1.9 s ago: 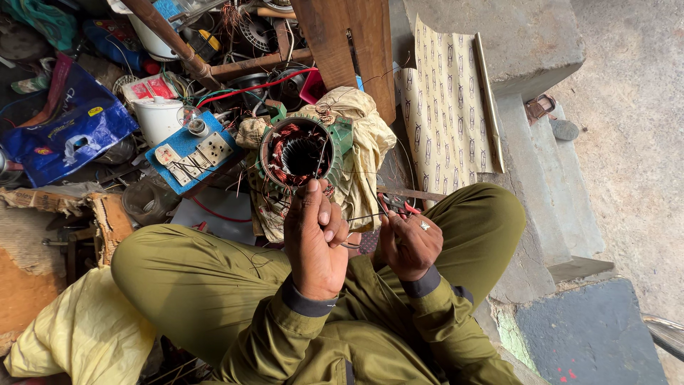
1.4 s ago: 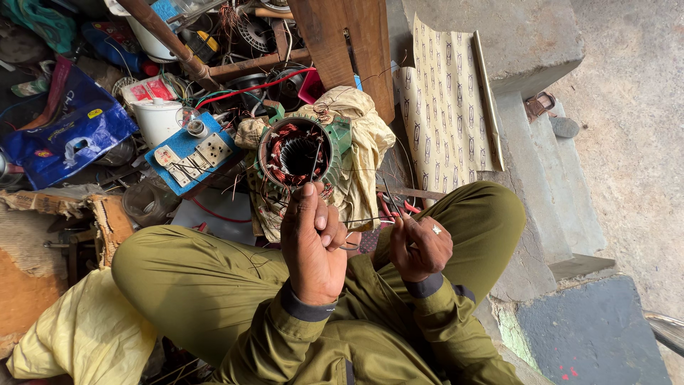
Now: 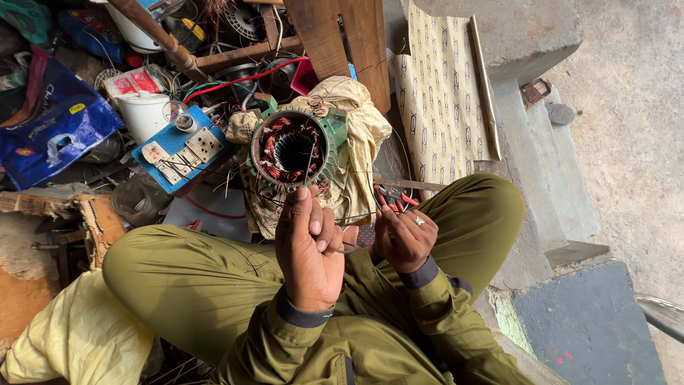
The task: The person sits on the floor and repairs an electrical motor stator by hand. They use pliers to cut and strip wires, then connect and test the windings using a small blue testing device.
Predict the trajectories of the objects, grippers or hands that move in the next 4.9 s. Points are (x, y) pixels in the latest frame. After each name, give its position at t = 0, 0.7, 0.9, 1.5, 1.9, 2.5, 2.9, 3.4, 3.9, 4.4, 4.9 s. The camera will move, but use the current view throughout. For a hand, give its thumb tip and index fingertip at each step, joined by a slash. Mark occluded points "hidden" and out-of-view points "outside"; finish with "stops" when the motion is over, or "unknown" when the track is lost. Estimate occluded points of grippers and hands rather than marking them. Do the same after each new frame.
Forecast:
bunch of black lead wires: (383, 205) (382, 214) (397, 207) (384, 209) (373, 211) (411, 209) (414, 207) (419, 217) (400, 208) (402, 210) (412, 212)
single black lead wire: (306, 180) (308, 180) (304, 182) (303, 182) (304, 183) (371, 220) (362, 188) (369, 192) (368, 194) (374, 202) (383, 211)
left hand: (298, 191)/(317, 191) (300, 193)/(318, 192) (296, 194)/(315, 192) (295, 195)/(314, 193) (295, 194)/(315, 193) (360, 234)/(371, 239) (359, 197)/(371, 199) (364, 204)/(377, 205) (364, 206)/(377, 208) (370, 212)/(381, 217) (378, 221)/(387, 229)
right hand: (381, 209)/(384, 210) (390, 219)/(392, 218) (400, 212)/(403, 213) (387, 209)/(390, 210) (375, 215)/(378, 213) (416, 215)/(419, 216) (418, 212)/(423, 216) (425, 219)/(430, 221) (405, 214)/(410, 218) (408, 216)/(413, 219) (419, 221)/(424, 224)

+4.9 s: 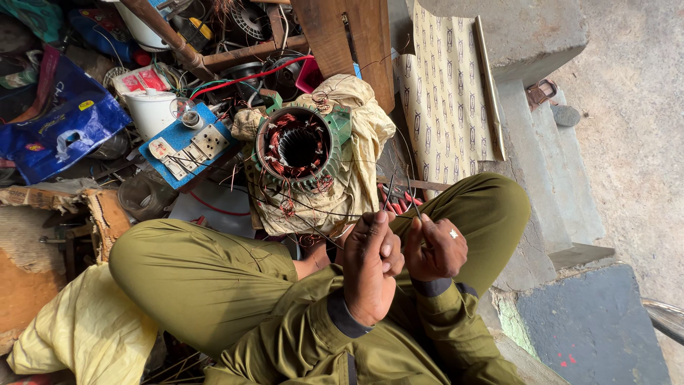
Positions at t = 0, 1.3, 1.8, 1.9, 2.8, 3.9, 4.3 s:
flat metal hacksaw blade: (420, 184) (420, 184) (420, 184) (420, 184) (437, 181) (457, 186) (475, 190)
bunch of black lead wires: (414, 207) (393, 235) (392, 205) (395, 196) hidden hidden hidden
thin copper winding wire: hidden hidden hidden hidden hidden (310, 124) (290, 133)
left hand: (379, 216)/(389, 224) (158, 246)/(154, 232) (186, 145)/(159, 143) (187, 146)/(161, 144) (193, 131)/(183, 130) (292, 122)/(313, 117) (280, 127)/(314, 125)
right hand: (420, 216)/(425, 219) (393, 260)/(395, 257) (399, 217)/(400, 212) (405, 200)/(407, 195) (384, 170)/(385, 165) (448, 98)/(456, 84) (402, 142)/(403, 125)

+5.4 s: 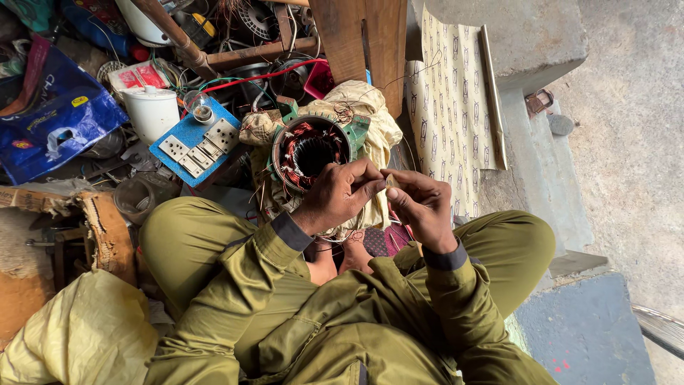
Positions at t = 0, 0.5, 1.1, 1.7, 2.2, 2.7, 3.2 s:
flat metal hacksaw blade: (411, 188) hidden hidden (392, 183) (408, 181) (426, 179) (421, 187)
thin copper winding wire: (386, 182) (385, 185) (381, 178) (383, 178) (377, 179) (372, 185) (374, 176)
left hand: (385, 184)/(376, 182) (377, 187)/(369, 185) (376, 178)/(368, 181) (377, 182)/(368, 181) (372, 181)/(363, 183) (374, 190)/(369, 185) (369, 178)/(363, 181)
right hand: (391, 191)/(387, 171) (392, 194)/(400, 158) (463, 210)/(476, 186) (381, 187)/(375, 166) (484, 174)/(494, 147) (374, 200)/(375, 174) (409, 213)/(396, 186)

